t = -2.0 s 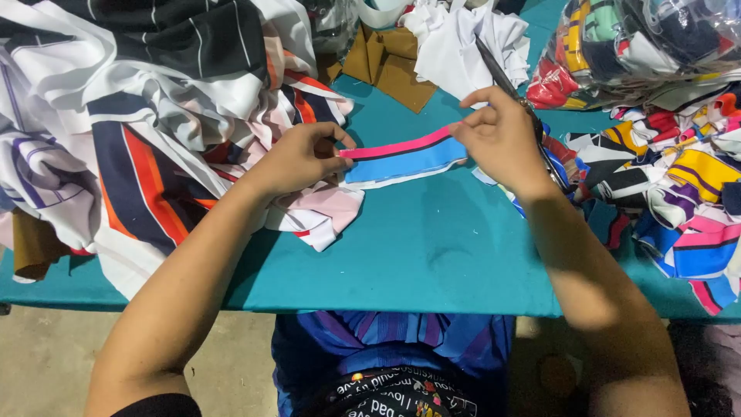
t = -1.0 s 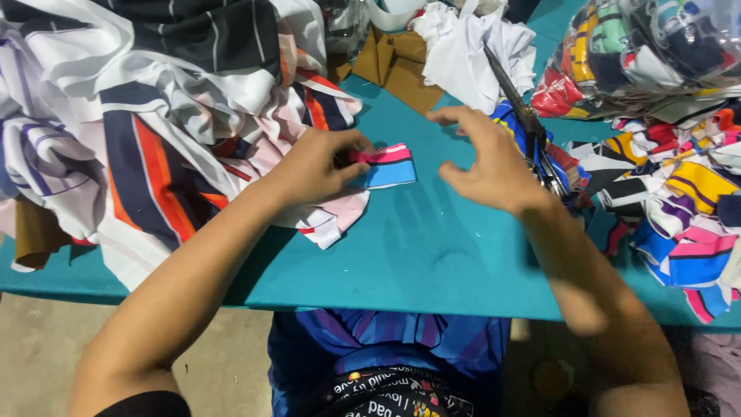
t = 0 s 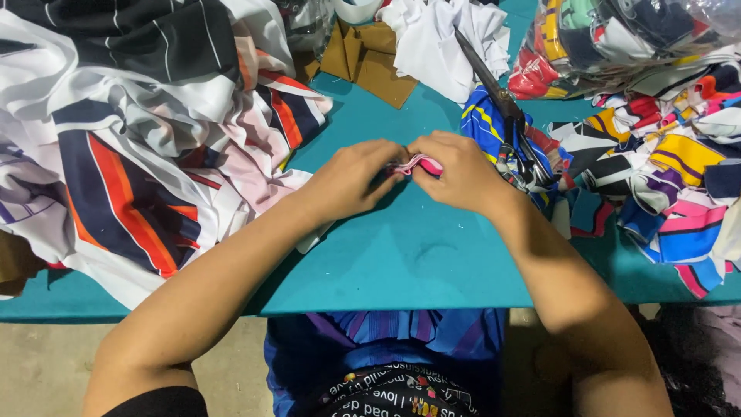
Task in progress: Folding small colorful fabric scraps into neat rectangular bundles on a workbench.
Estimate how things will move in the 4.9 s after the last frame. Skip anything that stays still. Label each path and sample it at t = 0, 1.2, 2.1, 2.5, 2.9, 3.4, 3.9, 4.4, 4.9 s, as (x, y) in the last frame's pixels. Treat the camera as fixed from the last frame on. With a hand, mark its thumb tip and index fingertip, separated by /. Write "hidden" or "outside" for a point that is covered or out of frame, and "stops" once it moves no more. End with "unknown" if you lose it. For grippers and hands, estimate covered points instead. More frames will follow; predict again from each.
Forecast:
pink, black and blue striped fabric strip: (415, 166) (407, 155) (401, 178) (397, 172) (395, 173) (393, 169) (397, 169) (392, 163) (395, 158)
left hand: (401, 177)/(405, 166) (389, 159)/(395, 153) (403, 170)/(405, 159) (390, 155)/(395, 153) (386, 151)/(395, 143) (385, 158)/(394, 138) (390, 158)/(400, 144) (393, 152)/(393, 143) (395, 159)/(396, 144)
right hand: (417, 165)/(412, 163) (421, 154)/(422, 141) (402, 163)/(406, 151) (406, 160)/(400, 144) (408, 154)/(393, 143) (405, 149)/(395, 136) (408, 158)/(405, 145) (408, 154)/(397, 145) (402, 151)/(401, 143)

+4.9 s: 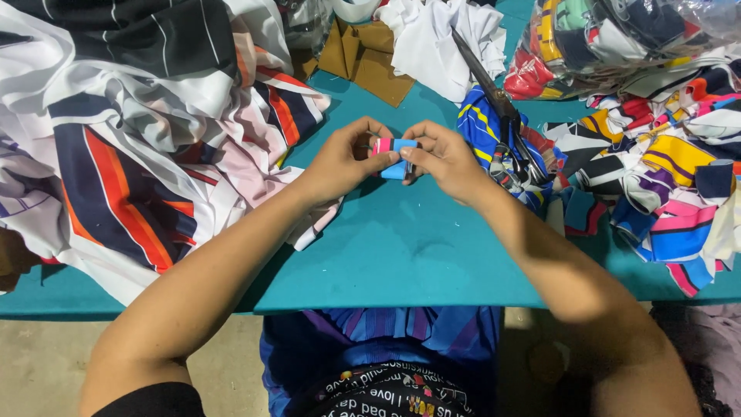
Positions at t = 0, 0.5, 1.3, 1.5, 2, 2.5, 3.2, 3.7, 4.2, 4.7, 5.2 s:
pink, black and blue striped fabric strip: (394, 158) (394, 154) (401, 149) (431, 121) (452, 96) (423, 116) hidden hidden outside stops
left hand: (395, 158)/(395, 143) (396, 151)/(395, 143) (400, 157)/(390, 131) (428, 143)/(449, 108) (497, 194)/(522, 171) (489, 225)/(505, 186) (508, 146)/(549, 140) (470, 159)/(487, 150) (555, 209)/(555, 211) (635, 308)/(632, 305) (582, 208)/(594, 204)
right hand: (401, 151)/(400, 143) (400, 148)/(399, 139) (398, 148)/(395, 144) (448, 102)/(441, 107) (495, 98)/(494, 95) (492, 115)/(497, 107) (498, 119)/(500, 108) outside (617, 171)/(596, 180) (712, 219)/(676, 202) (670, 277)/(709, 244)

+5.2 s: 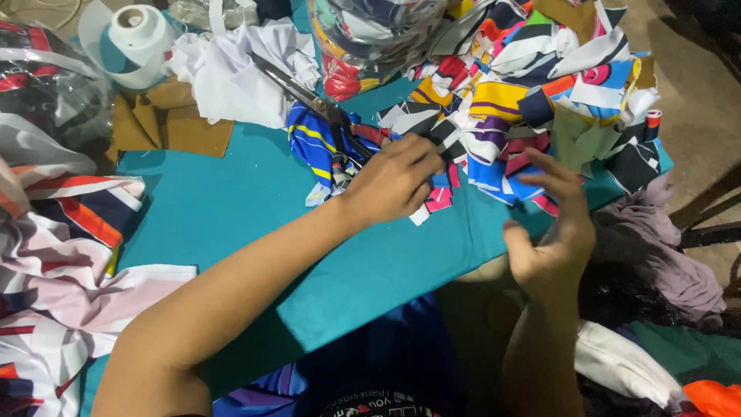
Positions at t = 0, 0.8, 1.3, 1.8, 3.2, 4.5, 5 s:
pink, black and blue striped fabric strip: (439, 191) (442, 192) (443, 171) (403, 191) (261, 248) (201, 185) (256, 210)
left hand: (431, 176)/(440, 167) (457, 184)/(456, 166) (457, 145)/(460, 146) (400, 176)/(393, 184) (213, 199)/(204, 211) (155, 181)/(152, 178) (227, 212)/(213, 192)
right hand: (512, 218)/(521, 177) (518, 160)/(505, 131) (471, 159)/(485, 138) (439, 172)/(444, 161) (219, 227)/(219, 215) (228, 182)/(221, 174) (227, 188)/(229, 195)

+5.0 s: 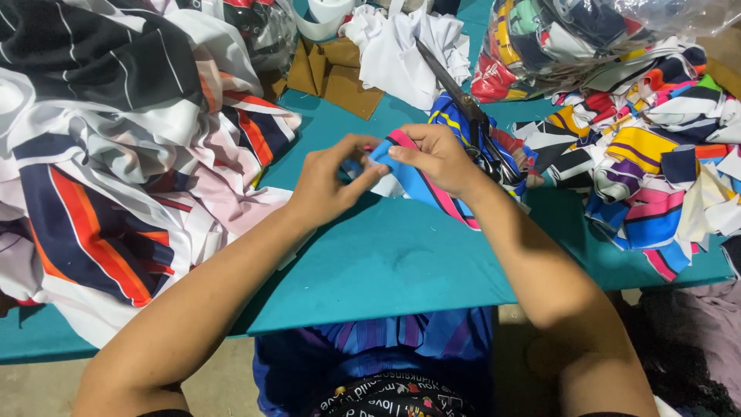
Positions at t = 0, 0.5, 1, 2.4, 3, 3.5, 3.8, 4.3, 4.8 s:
pink, black and blue striped fabric strip: (411, 174) (391, 147) (380, 146) (387, 170) (376, 165) (367, 158) (362, 159) (364, 162) (377, 157)
left hand: (386, 168)/(382, 146) (352, 138)/(342, 121) (336, 134)/(343, 126) (376, 178)/(382, 147) (349, 164)/(363, 143) (362, 168)/(373, 163) (355, 152)/(368, 159) (360, 150)/(372, 167) (376, 167)/(374, 139)
right hand: (388, 147)/(387, 154) (378, 168)/(379, 159) (384, 168)/(380, 157) (373, 155)/(371, 146) (391, 169)/(380, 168) (438, 163)/(428, 129) (385, 157)/(378, 137) (386, 171)/(372, 157) (387, 153)/(387, 147)

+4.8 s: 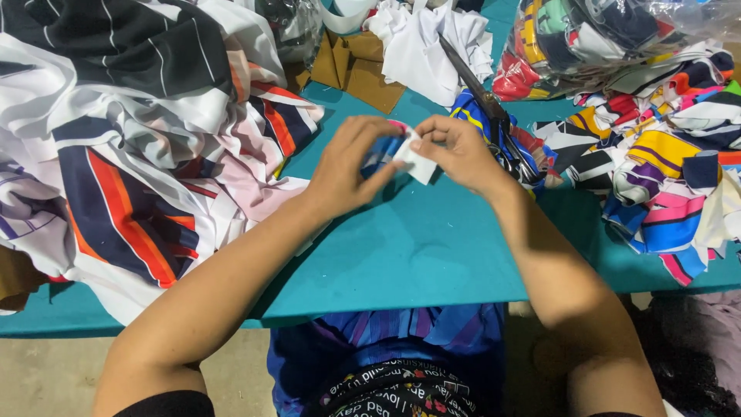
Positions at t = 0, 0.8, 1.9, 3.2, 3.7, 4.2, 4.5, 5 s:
pink, black and blue striped fabric strip: (402, 151) (397, 146) (379, 137) (402, 168) (406, 155) (428, 138) (438, 117) (386, 126)
left hand: (402, 161)/(402, 133) (383, 137)/(382, 136) (396, 156)/(401, 150) (407, 167)/(405, 147) (405, 125)/(407, 121) (498, 43)/(491, 45) outside (246, 40)/(246, 42)
right hand: (411, 148)/(411, 141) (422, 132)/(423, 128) (400, 160)/(400, 125) (407, 152)/(399, 144) (406, 155)/(429, 126) (439, 128)/(442, 112) (420, 168)/(423, 170) (463, 154)/(452, 149)

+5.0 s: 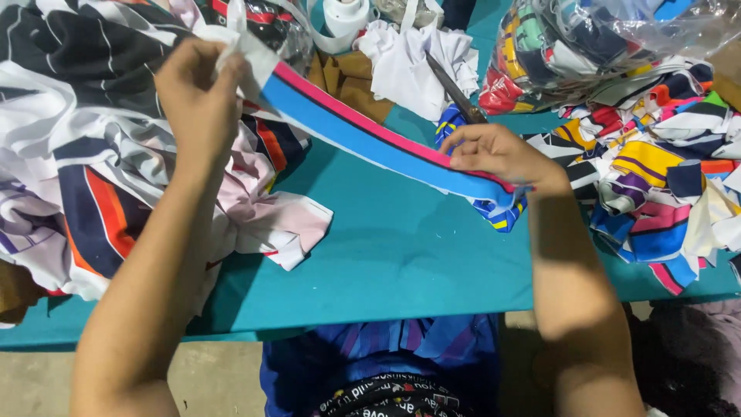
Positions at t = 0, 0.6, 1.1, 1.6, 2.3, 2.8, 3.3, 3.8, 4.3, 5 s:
pink, black and blue striped fabric strip: (373, 138) (368, 125) (370, 127) (368, 134) (376, 117) (438, 126) (465, 165) (360, 179) (355, 183) (372, 179)
left hand: (237, 59)/(237, 60) (235, 84)/(236, 84) (230, 83)/(233, 83) (218, 77)/(220, 82) (213, 77)/(214, 78) (286, 120)/(282, 111) (331, 175)/(312, 175) (329, 175)/(334, 172) (322, 170)/(331, 178) (333, 176)/(337, 168)
right hand: (450, 163)/(439, 159) (469, 137)/(460, 135) (476, 149)/(481, 145) (505, 163)/(494, 163) (527, 146)/(522, 142) (591, 96)/(607, 108) (601, 99)/(615, 97) (361, 160)/(358, 146) (341, 160)/(330, 155) (387, 166)/(378, 132)

